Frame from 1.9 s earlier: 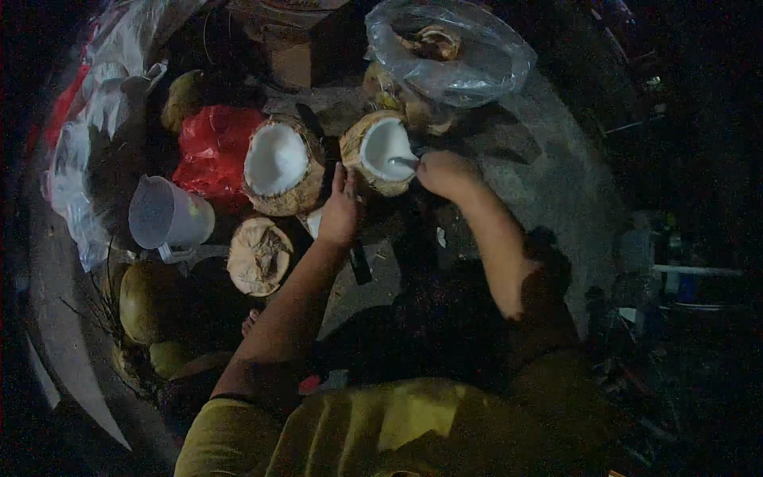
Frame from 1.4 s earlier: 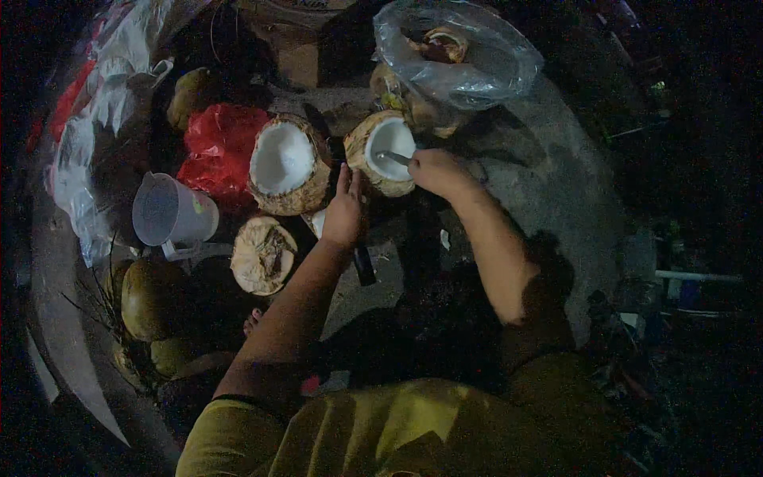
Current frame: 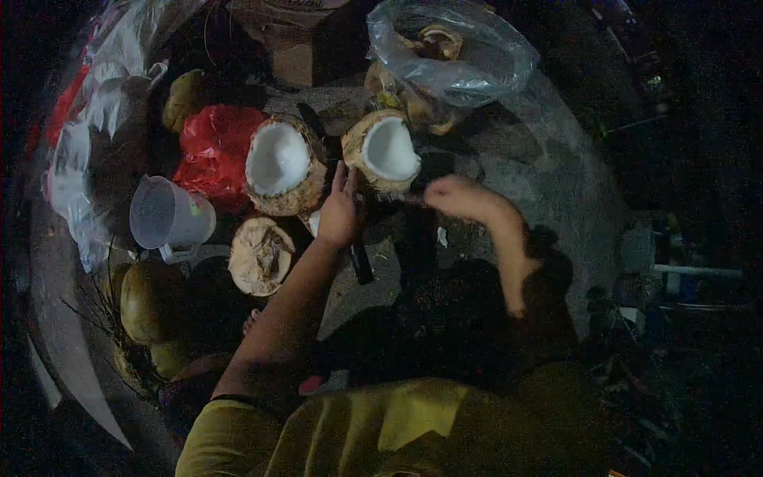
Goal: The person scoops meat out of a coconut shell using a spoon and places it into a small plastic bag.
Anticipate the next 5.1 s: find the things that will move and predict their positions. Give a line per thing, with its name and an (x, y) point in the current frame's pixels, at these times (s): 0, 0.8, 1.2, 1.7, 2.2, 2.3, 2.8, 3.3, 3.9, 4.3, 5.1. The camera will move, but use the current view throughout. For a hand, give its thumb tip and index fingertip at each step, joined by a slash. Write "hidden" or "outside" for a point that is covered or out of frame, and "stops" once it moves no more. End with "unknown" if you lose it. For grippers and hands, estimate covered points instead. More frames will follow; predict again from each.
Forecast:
coconut half with white flesh: (285, 165) (285, 165) (286, 163) (290, 156) (263, 150) (263, 154) (277, 181) (279, 175) (285, 176) (284, 175) (280, 184)
metal spoon: (414, 199) (500, 194) (460, 195) (312, 156) (407, 167) (378, 174) (305, 169) (280, 161) (359, 76) (295, 164) (308, 148)
left hand: (346, 204)/(353, 169) (359, 198)/(357, 174) (305, 209)/(283, 212) (295, 187)/(267, 183) (263, 179)/(253, 167) (250, 183)/(242, 167) (257, 194)/(245, 177) (240, 171)/(238, 167) (242, 171)/(239, 170) (254, 177)/(247, 176) (243, 189)/(240, 186)
right hand: (431, 200)/(434, 203) (520, 210)/(512, 204) (471, 211)/(467, 212) (329, 165)/(328, 157) (442, 187)/(433, 165) (410, 188)/(402, 166) (316, 178)/(319, 174) (286, 174)/(287, 176) (362, 77)/(366, 78) (304, 176)/(310, 173) (330, 181)/(326, 161)

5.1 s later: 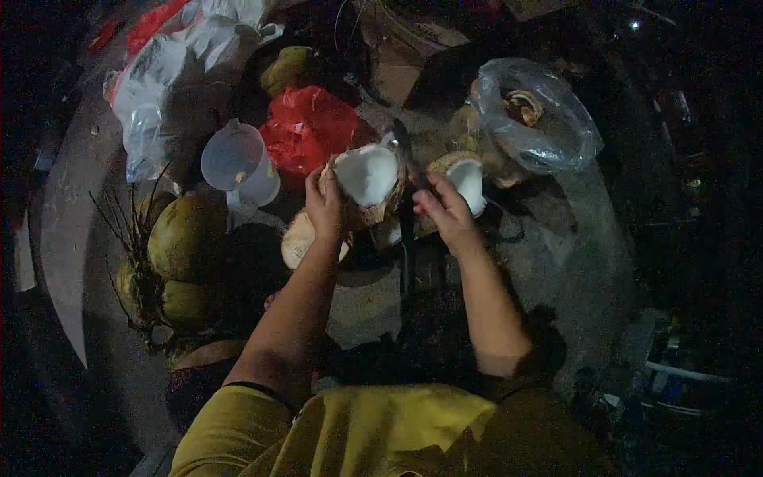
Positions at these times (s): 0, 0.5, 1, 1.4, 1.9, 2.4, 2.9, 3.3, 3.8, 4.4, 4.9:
metal spoon: (411, 161) (446, 179) (421, 186) (416, 184) (380, 180) (374, 193) (371, 198) (365, 194) (380, 180) (357, 174) (365, 186)
left hand: (330, 173)/(323, 170) (327, 172)/(319, 168) (325, 173)/(319, 170) (326, 173)/(317, 169) (345, 179)/(335, 173) (349, 179)/(336, 170) (340, 179)/(328, 173) (339, 179)/(331, 171) (335, 172)/(331, 165) (332, 172)/(327, 167) (348, 171)/(341, 164)
right hand: (423, 194)/(420, 177) (456, 194)/(436, 184) (432, 196)/(419, 192) (425, 202)/(412, 202) (386, 204)/(389, 199) (385, 205)/(389, 207) (383, 196)/(388, 196) (378, 198)/(383, 199) (381, 189)/(387, 190) (359, 190)/(362, 191) (384, 205)/(383, 203)

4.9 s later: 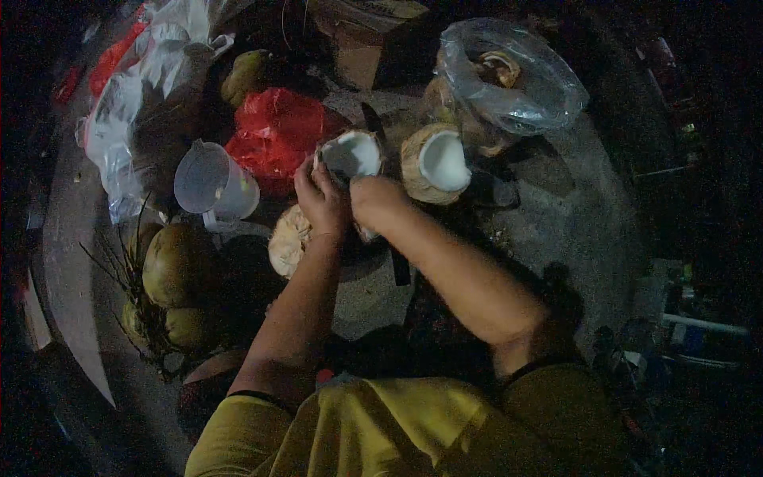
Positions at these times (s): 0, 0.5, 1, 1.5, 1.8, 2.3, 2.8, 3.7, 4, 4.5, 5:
coconut half with white flesh: (349, 161) (353, 160) (355, 161) (353, 159) (353, 155) (353, 155) (355, 158) (344, 154) (352, 151) (343, 173) (332, 190)
metal spoon: (343, 179) (362, 173) (368, 159) (353, 174) (350, 166) (340, 163) (336, 170) (327, 170) (340, 153) (357, 160) (349, 176)
left hand: (323, 166)/(315, 160) (326, 161)/(317, 153) (330, 162)/(320, 154) (324, 165)/(315, 158) (322, 166)/(314, 160) (314, 167)/(308, 162) (313, 159)/(312, 155) (302, 158)/(304, 154) (309, 156)/(311, 150) (304, 167)/(296, 159) (299, 163)/(300, 163)
right hand: (366, 195)/(366, 193) (382, 184)/(384, 176) (382, 175)/(384, 173) (372, 194)/(375, 188) (369, 182)/(372, 181) (344, 180)/(350, 179) (352, 186)/(357, 184) (341, 194)/(347, 190) (351, 179)/(354, 179) (370, 172)/(373, 167) (363, 197)/(359, 193)

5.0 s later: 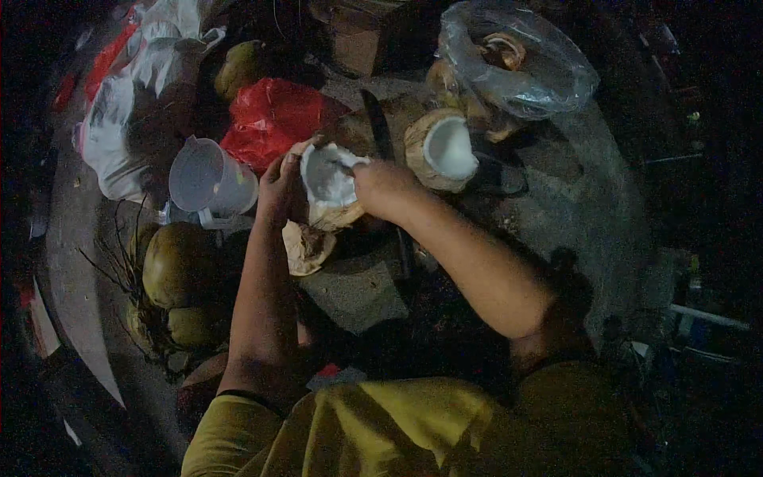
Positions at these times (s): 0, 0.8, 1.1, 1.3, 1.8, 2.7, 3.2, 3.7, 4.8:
metal spoon: (346, 168) (326, 194) (337, 176) (336, 201) (352, 187) (351, 173) (334, 192) (330, 194) (355, 166)
right hand: (361, 189)/(357, 185) (347, 212)/(348, 210) (355, 199)/(357, 201) (357, 212)/(361, 211) (371, 197)/(372, 197) (368, 200)/(369, 197) (353, 203)/(357, 202) (345, 207)/(349, 206) (376, 189)/(375, 178)

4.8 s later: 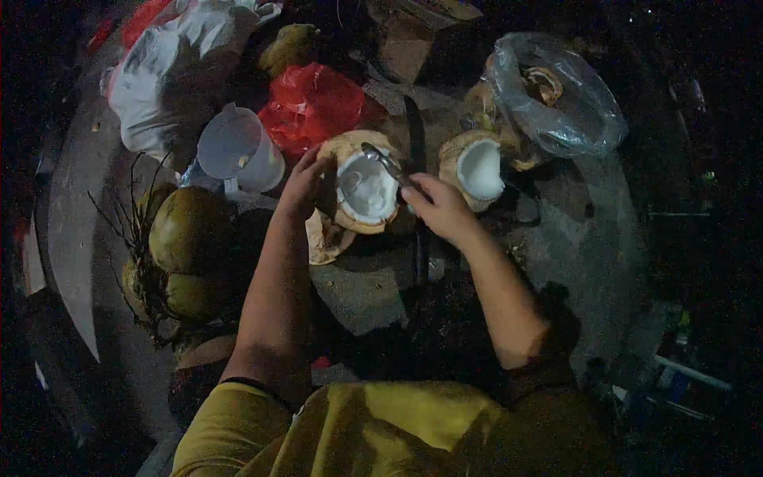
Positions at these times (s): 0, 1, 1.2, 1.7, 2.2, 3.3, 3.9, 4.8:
coconut half with white flesh: (362, 182) (367, 179) (363, 183) (364, 175) (366, 169) (378, 168) (364, 166) (371, 163)
metal spoon: (391, 168) (520, 153) (436, 172) (364, 180) (362, 172) (371, 200) (376, 175) (366, 184)
left hand: (328, 157)/(327, 149) (323, 158)/(324, 156) (325, 163)/(325, 159) (322, 159)/(324, 157) (331, 151)/(332, 146) (339, 145)/(342, 140) (324, 150)/(325, 145) (327, 155)/(327, 149)
right hand: (408, 194)/(407, 183) (529, 163)/(495, 151) (454, 189)/(439, 195) (381, 200)/(383, 200) (381, 202)/(382, 200) (383, 212)/(387, 209) (380, 197)/(379, 196) (358, 204)/(365, 201)

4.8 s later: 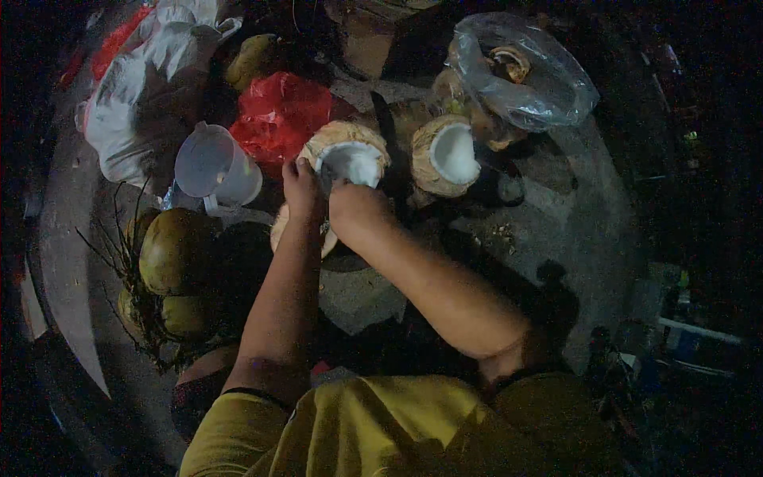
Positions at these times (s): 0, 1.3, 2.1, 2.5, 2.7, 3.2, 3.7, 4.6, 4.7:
coconut half with white flesh: (346, 161) (346, 154) (344, 157) (343, 156) (341, 161) (341, 158) (341, 157) (342, 167) (334, 171)
metal spoon: (342, 181) (341, 160) (332, 172) (333, 166) (333, 186) (345, 156) (331, 173) (362, 162) (354, 166)
right hand: (337, 201)/(343, 198) (347, 185)/(350, 180) (342, 185)/(348, 185) (350, 188)/(349, 187) (350, 198)/(350, 196) (352, 182)/(353, 185) (346, 198)/(349, 199) (380, 179)/(386, 179) (369, 181)/(374, 182)

